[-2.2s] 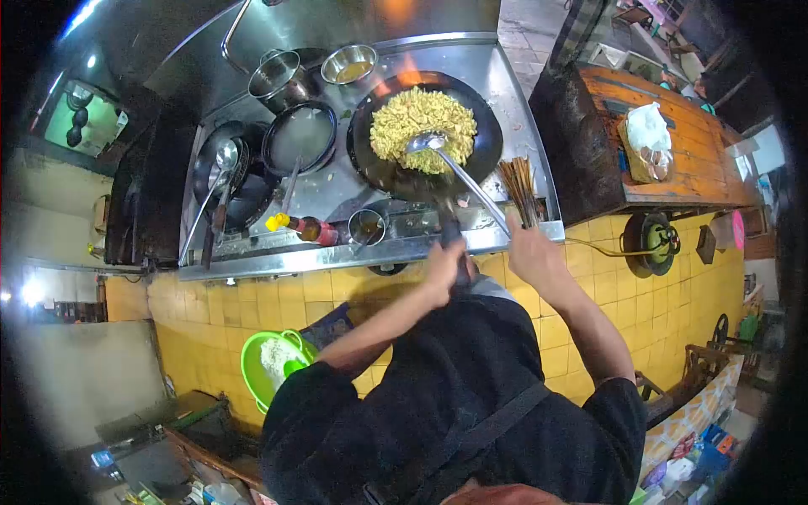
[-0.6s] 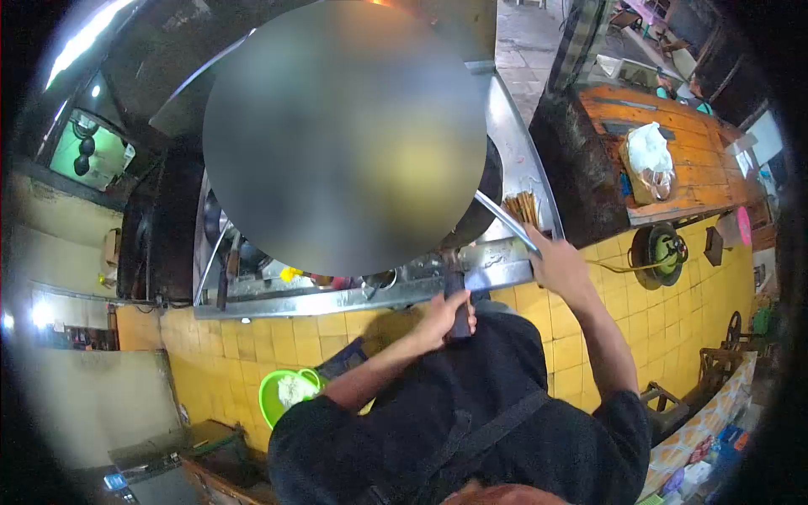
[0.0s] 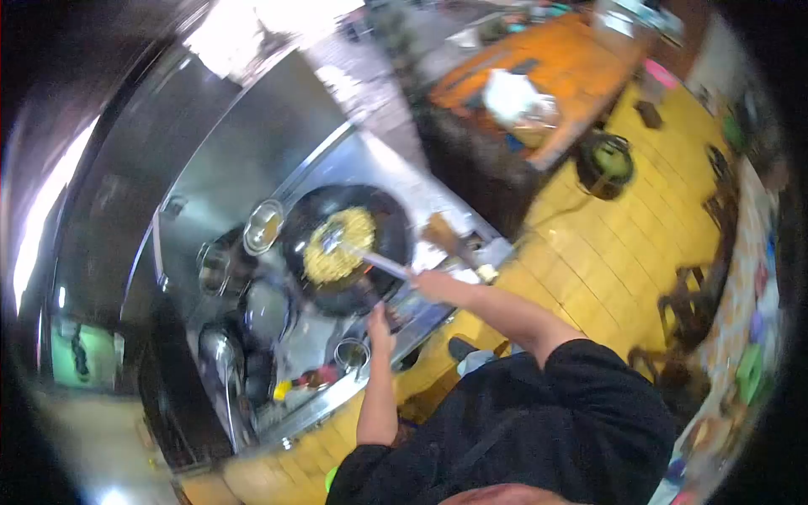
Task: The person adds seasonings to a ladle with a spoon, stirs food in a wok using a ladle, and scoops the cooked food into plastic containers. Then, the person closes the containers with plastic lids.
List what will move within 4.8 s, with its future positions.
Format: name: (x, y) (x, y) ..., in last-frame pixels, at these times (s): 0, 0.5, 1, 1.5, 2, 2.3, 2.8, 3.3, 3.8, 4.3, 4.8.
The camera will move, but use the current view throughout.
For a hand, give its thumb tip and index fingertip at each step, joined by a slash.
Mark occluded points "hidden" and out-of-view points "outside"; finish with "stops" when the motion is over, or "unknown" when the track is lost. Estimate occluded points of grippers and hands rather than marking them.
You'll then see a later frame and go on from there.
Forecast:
black wok with handle: (343, 250) (363, 231) (363, 231) (363, 231) (363, 231) (363, 231) (363, 231) (363, 231) hidden hidden hidden
small clear plastic container: hidden hidden hidden hidden (776, 270) (758, 241) (714, 172) (615, 72) (606, 65) stops
small clear plastic container: hidden hidden hidden hidden hidden hidden (743, 138) (712, 53) (656, 56) hidden hidden
left hand: (379, 305)/(384, 308) (526, 336)/(523, 341) (617, 216)/(615, 217) (664, 218)/(660, 220) (761, 284)/(776, 269) (751, 257)/(762, 232) (717, 190)/(715, 164) (643, 140)/(626, 132) (603, 101)/(584, 97) (655, 127)/(646, 129) (685, 89)/(684, 90)
right hand: (416, 285)/(412, 274) (654, 313)/(650, 323) unknown

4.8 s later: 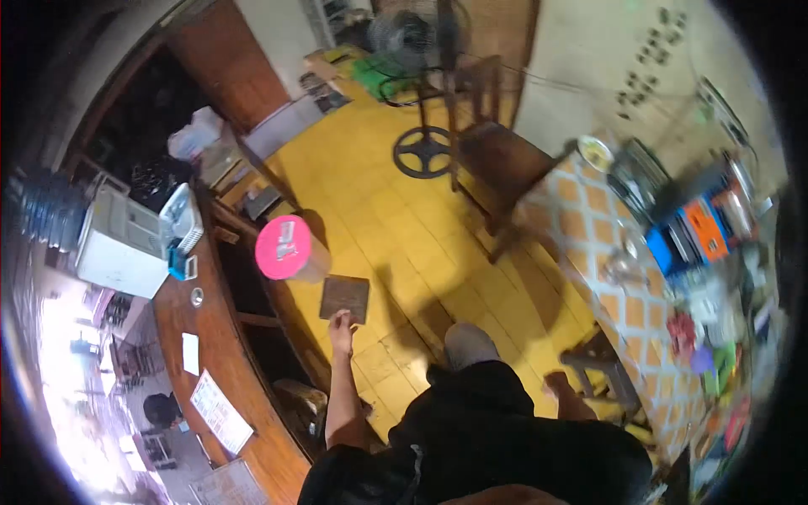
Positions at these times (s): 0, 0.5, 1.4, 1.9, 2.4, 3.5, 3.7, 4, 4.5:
stack of clear plastic containers: (205, 126) (205, 126) (195, 121) (204, 129) (197, 129) (335, 219) (359, 260) (398, 323) (528, 440)
left hand: (345, 317)/(346, 316) (334, 345)/(338, 349) (232, 180)/(233, 182) (203, 142)/(201, 147) (189, 132)/(185, 146) (331, 242)/(337, 257) (360, 289)/(366, 302) (415, 366)/(415, 373) (537, 444)/(588, 439)
right hand: (542, 369)/(542, 372) (455, 213)/(458, 212) (206, 118)/(203, 116) (196, 125)/(195, 126) (194, 123)/(191, 129) (334, 190)/(323, 198) (354, 231)/(340, 236) (379, 344)/(360, 340) outside

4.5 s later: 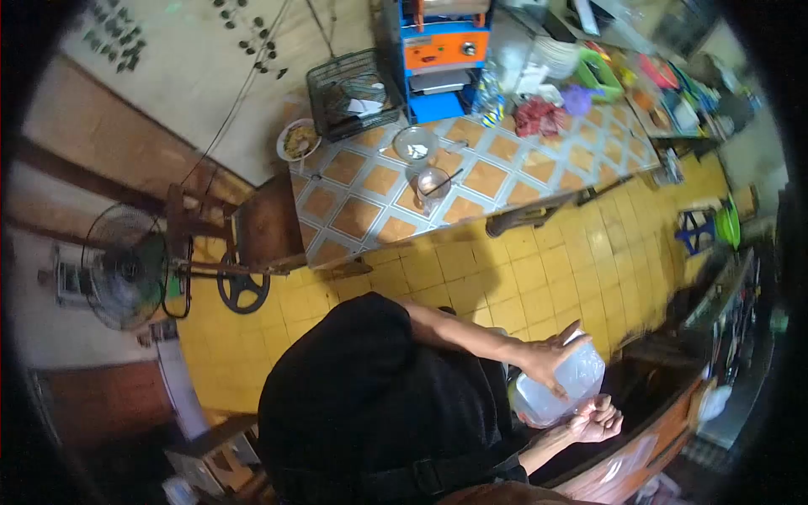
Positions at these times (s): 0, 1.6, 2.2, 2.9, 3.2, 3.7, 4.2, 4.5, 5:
stack of clear plastic containers: (553, 385) (605, 171) (595, 166) (600, 144) (633, 118) (597, 145) (594, 139) (605, 136) (606, 139)
stack of translucent plastic lids: hidden (610, 154) (599, 154) (614, 127) (653, 94) (635, 25) stops
large clear plastic container: hidden hidden hidden hidden hidden hidden hidden (609, 106) (656, 126)
left hand: (560, 392)/(591, 335) (602, 133)/(602, 133) (588, 140)/(586, 142) (602, 126)/(600, 129) (653, 92)/(640, 96) (623, 145)/(598, 120) (623, 141)/(602, 114) (627, 122)/(600, 109) (668, 135)/(655, 127)
right hand: (620, 419)/(604, 427) (621, 158)/(610, 160) (624, 142)/(609, 155) (639, 114)/(621, 122) (668, 97)/(655, 97) (647, 41)/(640, 22) (646, 105)/(641, 100) (645, 139)/(631, 120) (662, 134)/(658, 128)

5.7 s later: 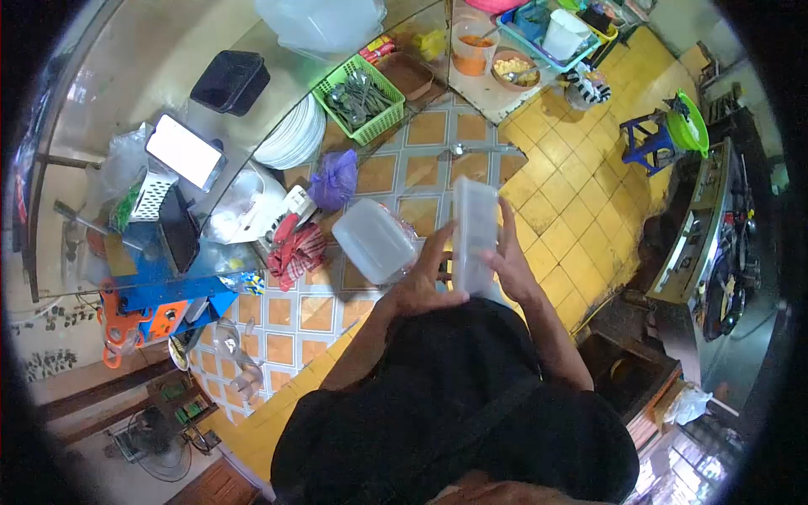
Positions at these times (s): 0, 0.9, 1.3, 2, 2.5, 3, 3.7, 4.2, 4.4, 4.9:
large clear plastic container: (475, 236) (512, 253) (522, 258) (549, 296) (543, 255) (557, 201) (578, 251) (589, 380) (585, 356) (594, 426)
large clear plastic container: (470, 236) (524, 257) (541, 261) (581, 296) (549, 258) (512, 240) (368, 238) hidden hidden hidden
left hand: (466, 298)/(454, 224) (496, 229)/(494, 202) (516, 212)/(515, 196) (575, 246)/(576, 240) (512, 208)/(514, 199) (446, 216)/(445, 208) (324, 228)/(322, 221) (486, 196)/(481, 183) (624, 348)/(620, 339) (645, 400)/(649, 390)
right hand: (482, 252)/(493, 201) (561, 248)/(535, 197) (579, 258)/(550, 208) (595, 316)/(599, 264) (582, 256)/(546, 205) (600, 186)/(556, 145) (621, 232)/(596, 208) (629, 413)/(633, 391) (625, 400)/(626, 379) (613, 449)/(612, 456)

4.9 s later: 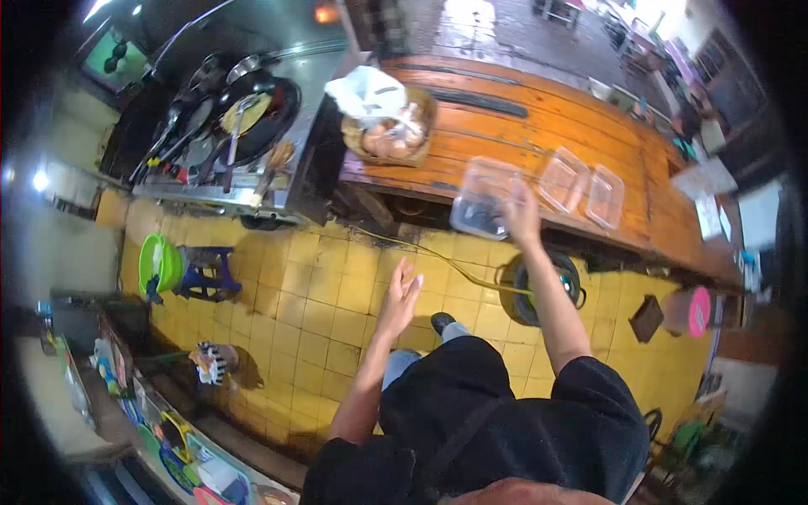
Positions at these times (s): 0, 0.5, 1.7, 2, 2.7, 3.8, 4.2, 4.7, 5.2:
black wok with handle: (255, 119) (255, 119) (244, 111) (247, 109) (246, 140) (426, 374) (493, 307) (540, 195) (524, 155)
long steel ladle: (235, 141) (235, 141) (220, 119) (223, 128) (220, 168) (351, 430) (446, 404) (597, 308) (625, 258)
large clear plastic container: (486, 198) (501, 171) (505, 163) stops
left hand: (415, 275)/(399, 255) (235, 327)/(237, 329) (219, 168)/(222, 168) (219, 161)/(225, 164) (188, 218)/(189, 215) (309, 371)/(309, 366) (364, 361)/(364, 355) (456, 315)/(452, 305) (484, 286)/(479, 277)
right hand: (504, 203)/(512, 185) (427, 144)/(438, 127) (226, 144)/(235, 131) (226, 154)/(233, 140) (211, 233)/(217, 216) (306, 435)/(333, 434) (397, 434)/(419, 422) (561, 378)/(575, 346) (596, 297)/(608, 276)

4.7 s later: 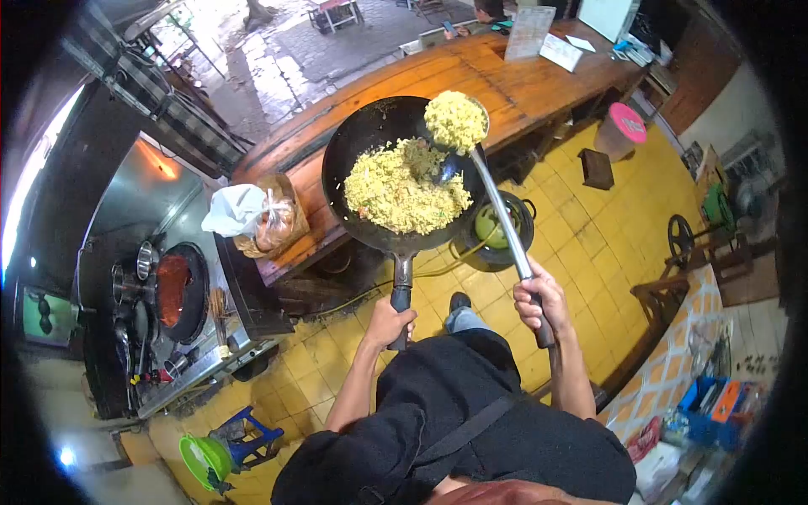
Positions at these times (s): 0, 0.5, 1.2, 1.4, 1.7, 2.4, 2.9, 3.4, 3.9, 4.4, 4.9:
black wok with handle: (403, 174) (373, 151) (351, 196) (351, 199) (352, 200) (353, 205) (424, 221) (516, 271) (558, 319) (474, 259) (307, 206)
long steel ladle: (499, 210) (503, 154) (488, 158) (488, 158) (494, 157) (484, 171) (493, 292) (556, 345) (563, 393) (549, 316) (444, 172)
left hand: (415, 313)/(406, 309) (416, 275)/(406, 272) (415, 322)/(408, 322) (416, 326)/(409, 325) (416, 324)/(409, 323) (411, 335)/(403, 333) (417, 363)/(413, 351) (470, 383)/(466, 375) (518, 402)/(513, 397) (472, 382)/(464, 374) (350, 342)/(340, 338)
right hand: (526, 283)/(519, 251) (509, 201)/(505, 177) (492, 225)/(502, 198) (494, 225)/(502, 197) (496, 221)/(506, 195) (509, 253)/(511, 221) (539, 359)/(533, 336) (574, 413)/(582, 390) (574, 428)/(566, 414) (579, 368)/(566, 345) (447, 215)/(446, 206)

